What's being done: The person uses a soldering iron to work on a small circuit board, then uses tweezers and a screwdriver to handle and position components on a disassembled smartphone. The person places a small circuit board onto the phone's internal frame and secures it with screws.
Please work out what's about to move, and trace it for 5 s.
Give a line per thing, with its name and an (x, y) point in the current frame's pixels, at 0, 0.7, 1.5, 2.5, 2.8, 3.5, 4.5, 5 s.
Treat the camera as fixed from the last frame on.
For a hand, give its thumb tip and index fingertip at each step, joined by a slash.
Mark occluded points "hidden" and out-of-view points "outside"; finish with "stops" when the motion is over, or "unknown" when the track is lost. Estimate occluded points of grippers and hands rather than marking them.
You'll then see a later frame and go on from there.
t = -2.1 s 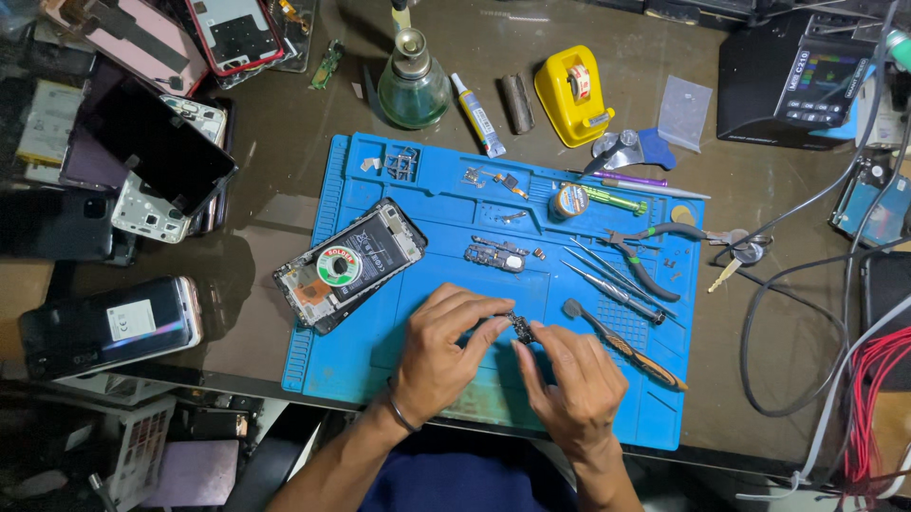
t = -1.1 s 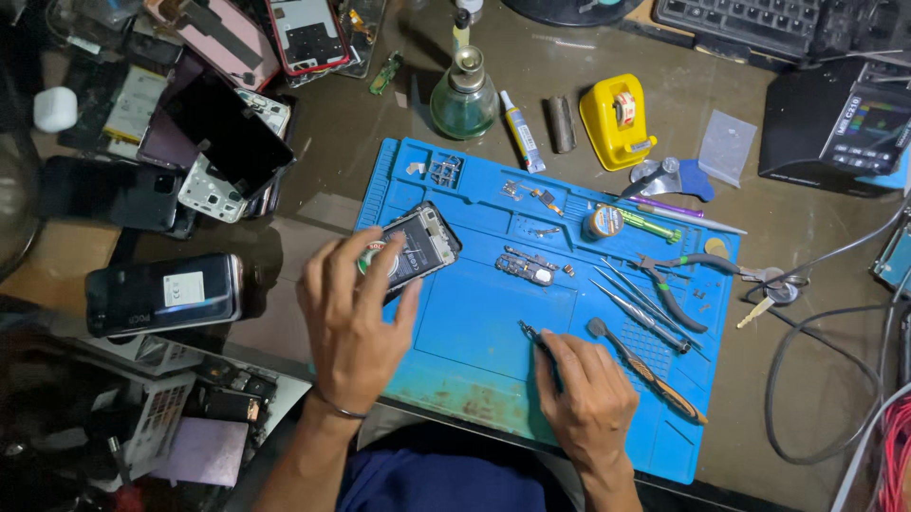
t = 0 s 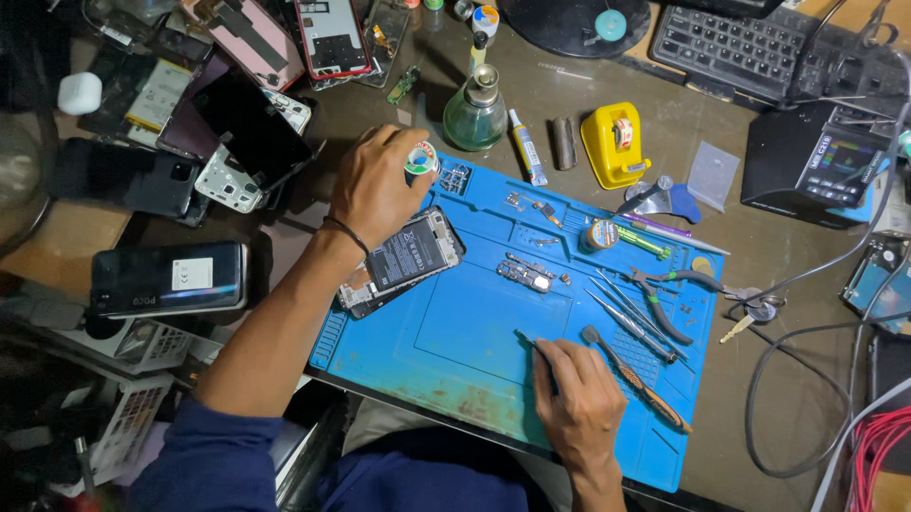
small dark circuit board: (524, 338) (526, 338) (518, 329) (562, 366) (555, 361) (513, 369) (506, 360) (530, 328)
solder spool with green and white label: (419, 159) (476, 135) (537, 108) stops
phone internal frame with battery: (396, 262) (396, 262) (395, 261) (485, 341) (494, 351) (501, 336) (501, 336) (495, 347)
left hand: (430, 172)/(424, 134) (546, 97)/(555, 81) (407, 301)/(394, 239) (471, 370)/(478, 319) (491, 386)/(488, 327) (513, 363)/(516, 363) (510, 346)/(513, 332) (512, 360)/(515, 313)
right hand: (534, 353)/(540, 342) (537, 353)/(544, 337) (524, 342)/(526, 329) (565, 380)/(579, 347) (561, 375)/(569, 344) (524, 389)/(537, 352) (522, 378)/(526, 357) (546, 341)/(547, 333)

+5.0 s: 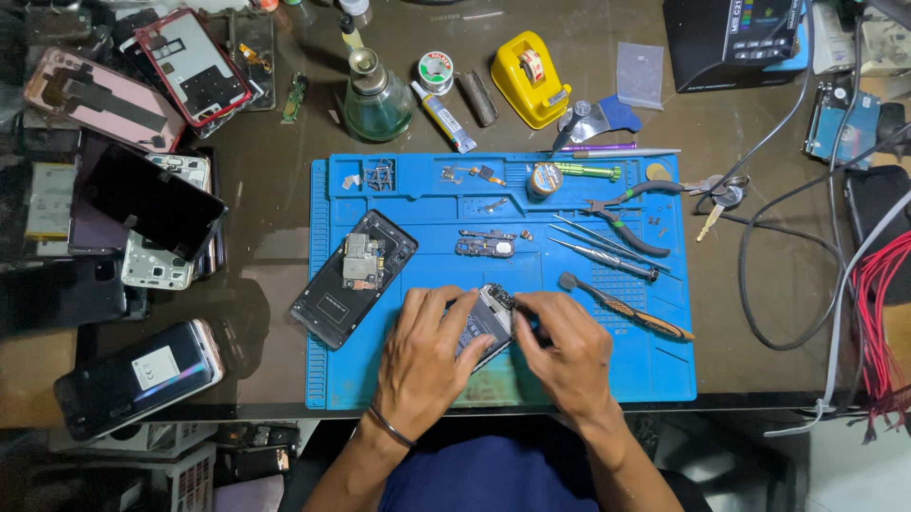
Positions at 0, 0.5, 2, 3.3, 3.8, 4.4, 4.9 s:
phone internal frame with battery: (463, 337) (457, 339) (463, 335) (458, 321) (446, 321) stops
silver precision screwdriver: (609, 259) (609, 259) (609, 259) (604, 248) (637, 256) (522, 217) (560, 268)
left hand: (490, 338)/(477, 293) (495, 355)/(477, 294) (497, 350)/(482, 286) (484, 354)/(492, 298) (471, 336)/(461, 297) (456, 331)/(455, 300) (451, 312)/(435, 288)
right hand: (517, 309)/(514, 300) (510, 320)/(509, 307) (514, 323)/(495, 309) (630, 272)/(639, 265) (650, 255)/(661, 251) (513, 215)/(534, 210) (549, 276)/(581, 256)

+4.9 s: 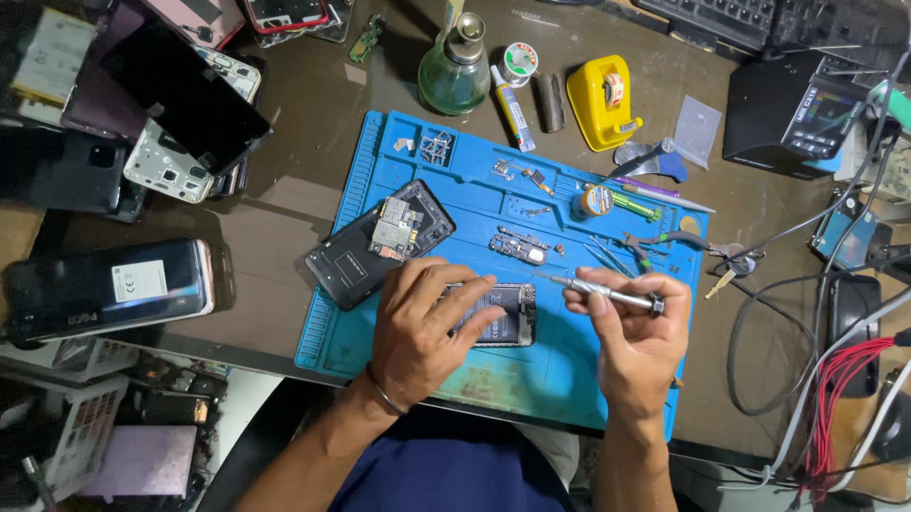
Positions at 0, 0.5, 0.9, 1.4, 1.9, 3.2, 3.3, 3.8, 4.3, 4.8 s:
silver precision screwdriver: (605, 292) (606, 335) (628, 358) (618, 369) (609, 356) (581, 331) (579, 333) (582, 332) (580, 332) (595, 330)
left hand: (500, 306)/(493, 278) (541, 313)/(535, 309) (544, 321)/(540, 327) (540, 358)/(537, 322) (530, 346)/(532, 318) (527, 341)/(527, 321) (523, 341)/(531, 317) (530, 345)/(527, 321) (523, 344)/(521, 323) (518, 345)/(528, 318)
right hand: (599, 297)/(634, 286) (604, 343)/(632, 332) (612, 366)/(648, 356) (593, 374)/(628, 363) (585, 360)/(616, 349) (563, 345)/(558, 305) (561, 345)/(567, 318) (572, 341)/(560, 311) (567, 345)/(557, 309) (585, 333)/(581, 308)

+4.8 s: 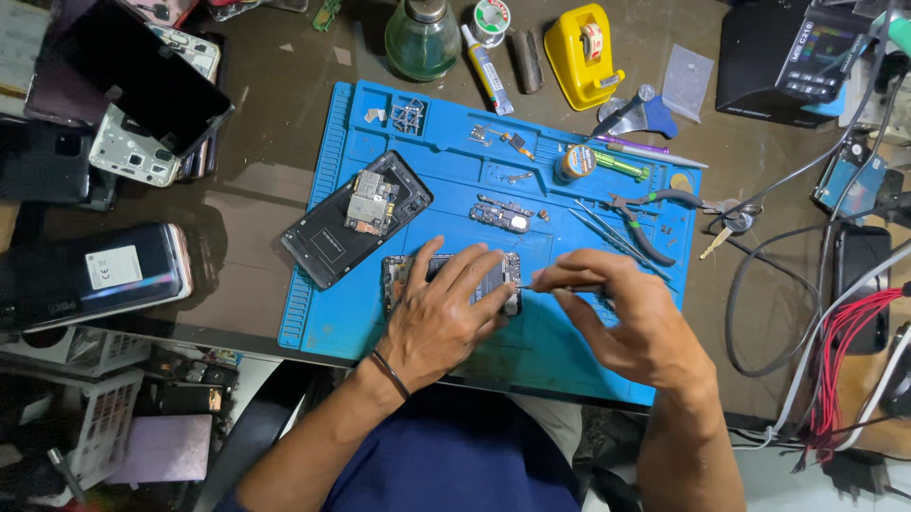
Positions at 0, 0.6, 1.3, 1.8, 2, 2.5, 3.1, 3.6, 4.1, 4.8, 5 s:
silver precision screwdriver: (569, 289) (577, 238) (606, 255) (631, 269) stops
metal tweezers: (618, 238) (618, 238) (598, 213) (637, 224) (627, 257) (644, 278) (596, 235) (595, 247) (586, 262) (582, 263) (575, 261)
left hand: (502, 313)/(509, 285) (486, 310)/(485, 264) (492, 323)/(499, 250) (494, 327)/(507, 246) (489, 325)/(502, 249) (489, 322)/(501, 253) (492, 321)/(504, 253) stops
right hand: (562, 294)/(557, 268) (584, 254)/(563, 228) (609, 228)/(618, 228) (621, 220)/(624, 207) (627, 262)/(617, 251) (589, 260)/(579, 244) (549, 240)/(545, 233) (550, 255)/(545, 250) (546, 257)/(541, 247) stops

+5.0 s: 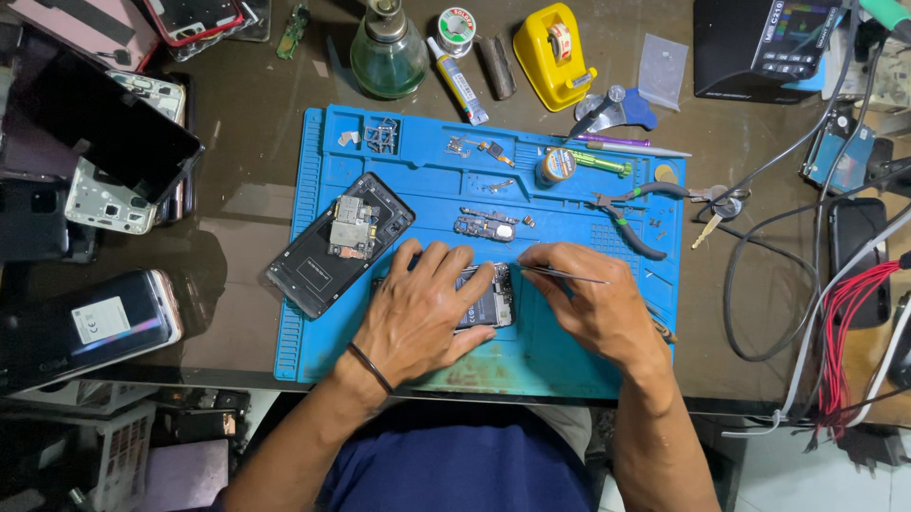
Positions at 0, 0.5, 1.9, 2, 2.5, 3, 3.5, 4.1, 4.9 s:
metal tweezers: (558, 273) (563, 296) (576, 286) (576, 288) (577, 289) (579, 293) (584, 297) (571, 310) (581, 311)
right hand: (526, 272)/(523, 268) (525, 292)/(520, 285) (529, 286)/(530, 281) (528, 285)/(528, 280) (529, 286)/(530, 280) (526, 285)/(527, 283) (532, 289)/(534, 288) stops

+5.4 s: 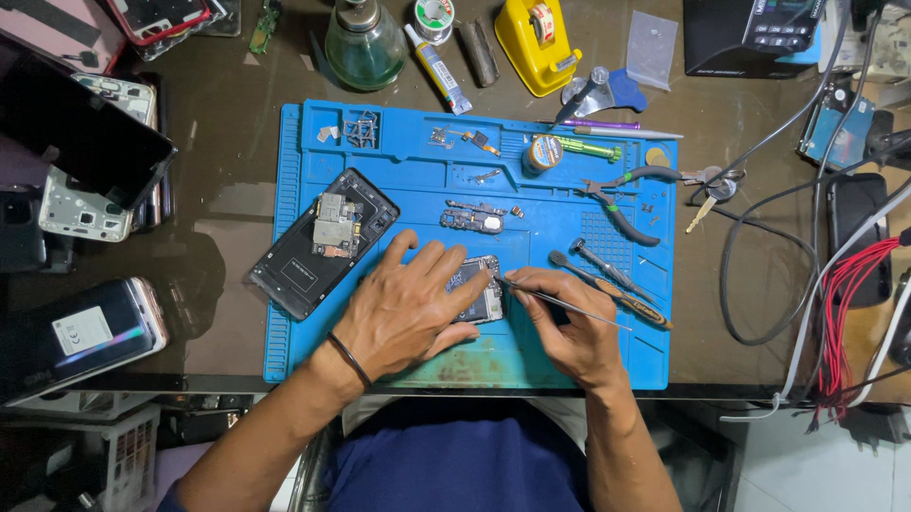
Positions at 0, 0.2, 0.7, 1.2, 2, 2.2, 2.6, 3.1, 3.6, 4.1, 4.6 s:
metal tweezers: (565, 304) (567, 308) (561, 308) (563, 308) (571, 310) (564, 307) (563, 308) (569, 309) (566, 310) (565, 311) (599, 322)
left hand: (477, 327)/(490, 269) (477, 328)/(490, 268) (478, 330)/(489, 269) (477, 329)/(490, 270) (476, 329)/(490, 270) (476, 328)/(492, 268) (476, 327)/(491, 270) (478, 328)/(489, 271) (480, 327)/(490, 270) (475, 330)/(491, 268) (458, 331)/(445, 258)
right hand: (519, 286)/(520, 286) (517, 291)/(518, 289) (515, 292)/(519, 287) (516, 290)/(519, 287) (518, 290)/(521, 288) (516, 290)/(522, 286) (515, 291)/(519, 287) (518, 290)/(523, 289) (518, 291)/(520, 289) (519, 291)/(520, 289) (548, 289)/(554, 275)

